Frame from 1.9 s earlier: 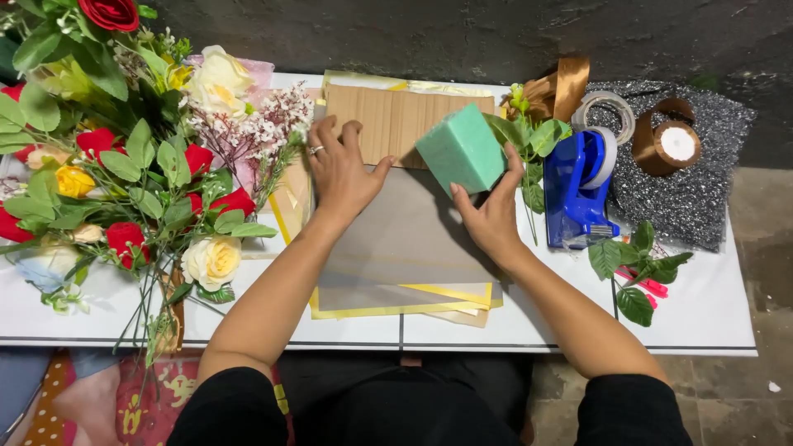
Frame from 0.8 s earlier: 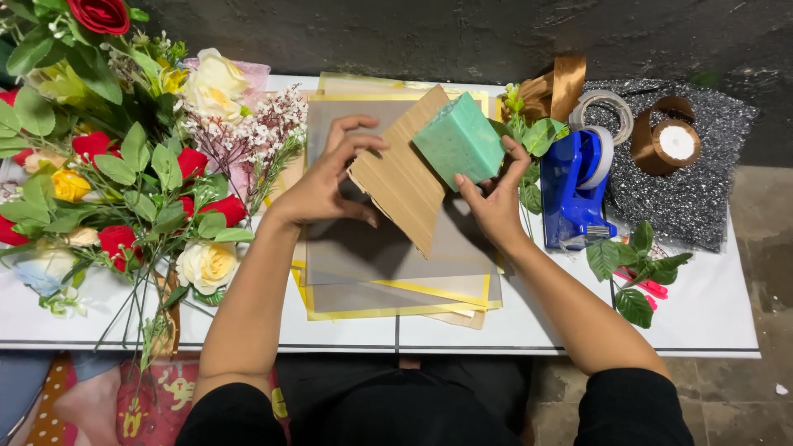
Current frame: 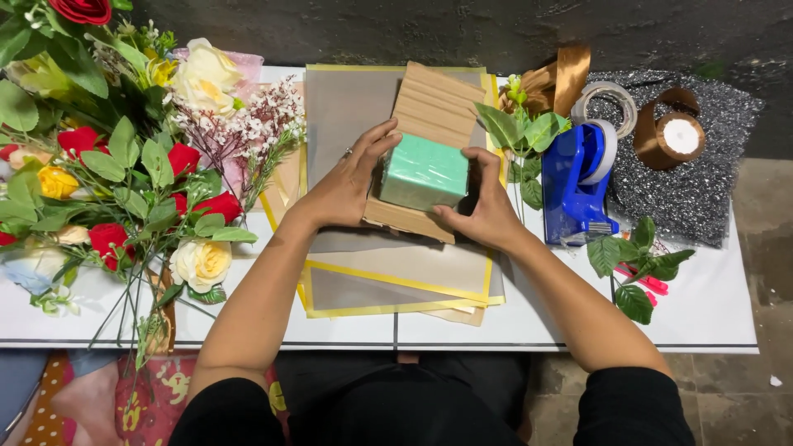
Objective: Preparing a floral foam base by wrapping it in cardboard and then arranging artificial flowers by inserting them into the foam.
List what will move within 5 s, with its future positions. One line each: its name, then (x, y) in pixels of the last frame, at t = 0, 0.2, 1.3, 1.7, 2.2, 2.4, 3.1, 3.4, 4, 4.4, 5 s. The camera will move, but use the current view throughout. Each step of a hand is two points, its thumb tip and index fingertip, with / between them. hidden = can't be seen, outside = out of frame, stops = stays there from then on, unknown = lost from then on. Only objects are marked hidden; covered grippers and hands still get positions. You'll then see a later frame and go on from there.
green floral foam block: (425, 172) (423, 176) (418, 186) (417, 182) (421, 183) (421, 187) (426, 192) (426, 196) (427, 180) (432, 174) (429, 174)
brown cardboard piece: (430, 134) (431, 133) (425, 142) (426, 146) (427, 150) (428, 165) (429, 171) (428, 174) (427, 176) (430, 185) (429, 186)
left hand: (385, 203)/(401, 136) (402, 233)/(409, 157) (399, 227)/(402, 175) (401, 227)/(400, 172) (404, 225)/(403, 172) (412, 217)/(396, 171) (408, 212)/(404, 185) (409, 207)/(418, 174) (422, 216)/(420, 151) (420, 224)/(421, 156) (423, 231)/(423, 164)
right hand: (437, 210)/(470, 154) (436, 213)/(465, 157) (466, 154)/(488, 126) (472, 156)/(463, 129) (451, 190)/(468, 157) (450, 183)/(466, 157) (437, 213)/(452, 165) (437, 212)/(441, 176) (441, 200)/(450, 162) (447, 191)/(452, 155) (448, 181)/(446, 154)

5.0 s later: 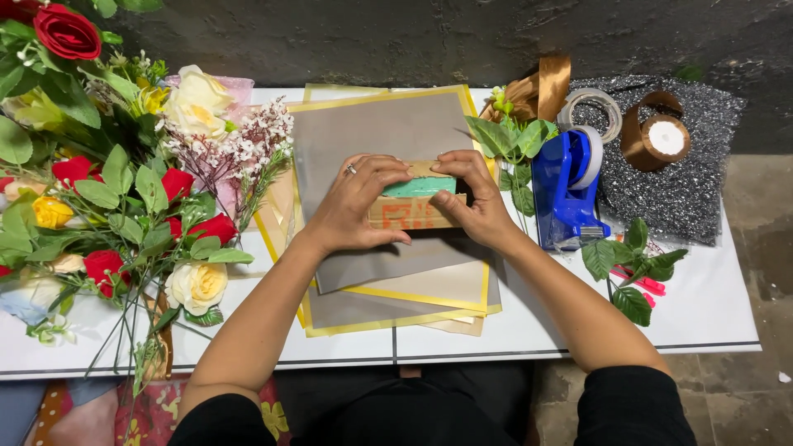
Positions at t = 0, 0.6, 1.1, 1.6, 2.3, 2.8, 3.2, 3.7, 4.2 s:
left hand: (415, 244)/(411, 178) (408, 218)/(400, 174) (405, 212)/(399, 174) stops
right hand: (438, 193)/(435, 167) (438, 192)/(436, 166) (434, 209)/(437, 164) (432, 199)/(439, 168) (606, 164)/(615, 179) (602, 189)/(594, 206) (612, 185)/(604, 203) (605, 260)/(594, 272) (559, 267)/(556, 275)

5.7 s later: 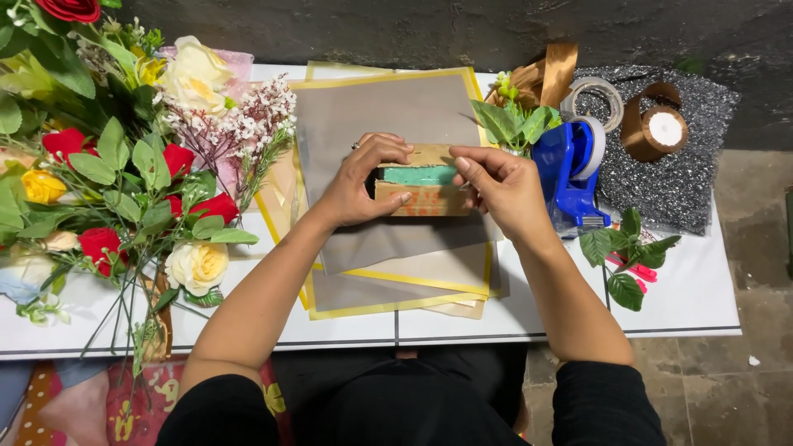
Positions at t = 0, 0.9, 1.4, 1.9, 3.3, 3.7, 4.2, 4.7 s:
left hand: (412, 197)/(408, 165) (412, 192)/(408, 162) (411, 189)/(406, 158) (409, 194)/(406, 164) (410, 197)/(408, 160) (400, 194)/(395, 162) (395, 185)/(396, 160) (395, 185)/(394, 159)
right hand: (462, 161)/(455, 151) (447, 191)/(449, 155) (449, 206)/(446, 158) (442, 188)/(445, 154) (429, 204)/(435, 157) (429, 205)/(437, 157) (601, 166)/(605, 178) (610, 180)/(599, 189)

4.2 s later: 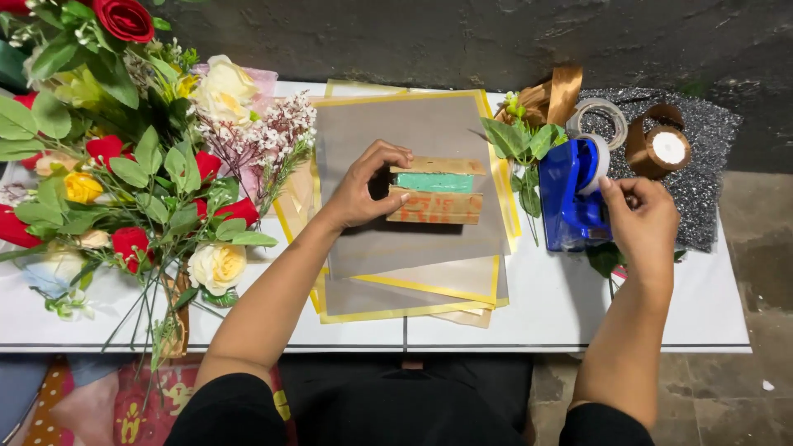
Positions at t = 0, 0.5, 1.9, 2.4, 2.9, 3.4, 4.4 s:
green floral foam block: (435, 183) (434, 184) (433, 181) (432, 182) (419, 184) stops
left hand: (407, 194)/(408, 169) (407, 193)/(406, 169) (408, 195)/(404, 167) (411, 199)/(407, 169) (412, 203)/(412, 155) (413, 206)/(416, 154) (414, 206)/(423, 170)
right hand: (605, 180)/(608, 192) (613, 194)/(603, 203) (547, 274)/(543, 273) (466, 182)/(470, 165) (429, 168)/(440, 163) (428, 176)/(434, 166) (429, 183)/(429, 171)

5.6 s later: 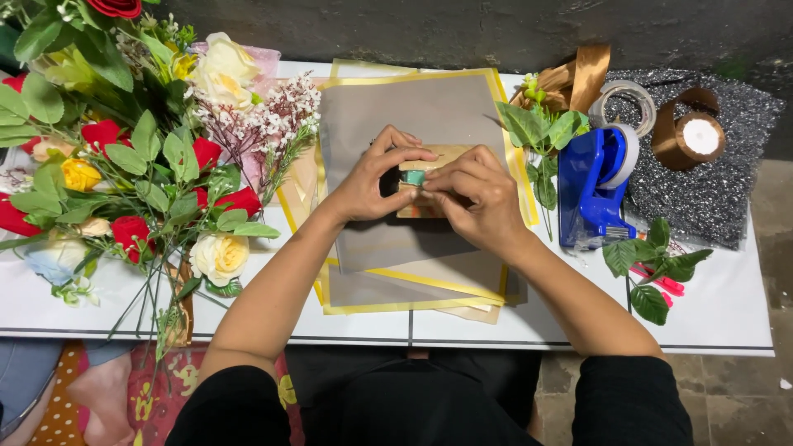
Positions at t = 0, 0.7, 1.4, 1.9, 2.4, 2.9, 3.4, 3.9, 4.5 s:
green floral foam block: (416, 178) (438, 173) (442, 175) (441, 180) (440, 179) (442, 181) (415, 161) (427, 167) hidden
brown cardboard piece: (436, 188) (449, 176) (443, 187) (441, 189) (440, 189) (440, 190) (440, 149) (429, 147) (443, 141)
left hand: (420, 194)/(432, 159) (420, 190)/(434, 154) (431, 180)/(434, 155) (426, 166)/(428, 160) (429, 178)/(428, 159) (428, 185)/(430, 151) (443, 193)/(380, 144) (438, 192)/(399, 166) (421, 172)/(404, 104)
right hand: (425, 188)/(424, 189) (422, 205)/(423, 196) (449, 167)/(468, 159) (473, 168)/(464, 162) (453, 177)/(464, 164) (457, 175)/(466, 166) (463, 181)/(482, 157) (448, 216)/(464, 145) (410, 205)/(442, 141)

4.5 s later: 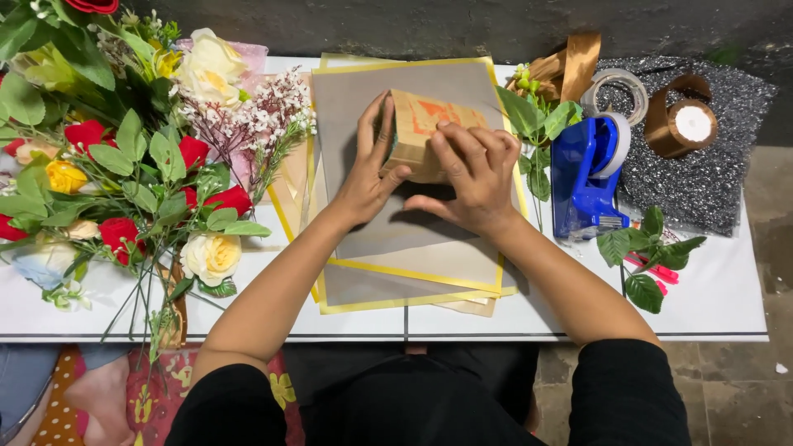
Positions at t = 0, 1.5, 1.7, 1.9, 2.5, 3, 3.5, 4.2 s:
green floral foam block: hidden (418, 115) (425, 112) (417, 134) (428, 142) (437, 129) stops
brown cardboard piece: (431, 135) (424, 138) (429, 135) (419, 147) (423, 151) (431, 143) stops
left hand: (411, 167)/(391, 98) (397, 152)/(365, 86) (427, 192)/(368, 100) (420, 182)/(376, 95) (426, 191)/(395, 101) (374, 129)/(385, 102) (388, 138)/(391, 113) (389, 138)/(392, 118)
right hand: (400, 201)/(429, 135) (412, 185)/(469, 122) (406, 192)/(474, 123) (411, 187)/(460, 105) (414, 191)/(449, 120) (458, 162)/(510, 86) (349, 204)/(342, 199) (223, 170)/(216, 173)

